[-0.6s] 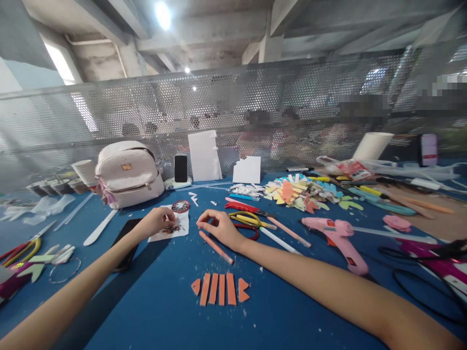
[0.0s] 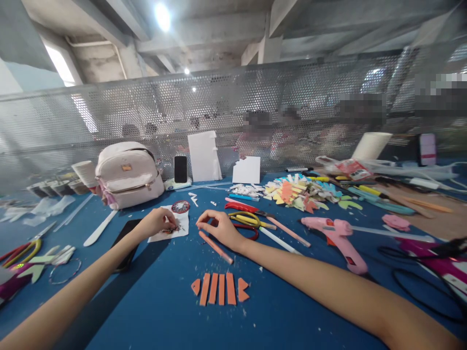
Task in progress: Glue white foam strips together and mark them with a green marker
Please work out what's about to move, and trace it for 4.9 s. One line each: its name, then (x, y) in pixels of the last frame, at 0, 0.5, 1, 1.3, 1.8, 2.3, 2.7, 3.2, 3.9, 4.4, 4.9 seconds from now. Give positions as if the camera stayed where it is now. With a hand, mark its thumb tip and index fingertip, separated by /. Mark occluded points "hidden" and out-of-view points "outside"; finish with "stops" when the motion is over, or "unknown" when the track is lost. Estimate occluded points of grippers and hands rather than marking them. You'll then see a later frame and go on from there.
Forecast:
left hand: (176, 225)/(176, 221) (179, 224)/(180, 219) (184, 223)/(185, 220) (194, 232)/(191, 235) (189, 235)/(187, 226) stops
right hand: (197, 224)/(198, 226) (196, 224)/(198, 227) (196, 222)/(198, 225) (198, 221)/(199, 224) (201, 234)/(206, 235) stops

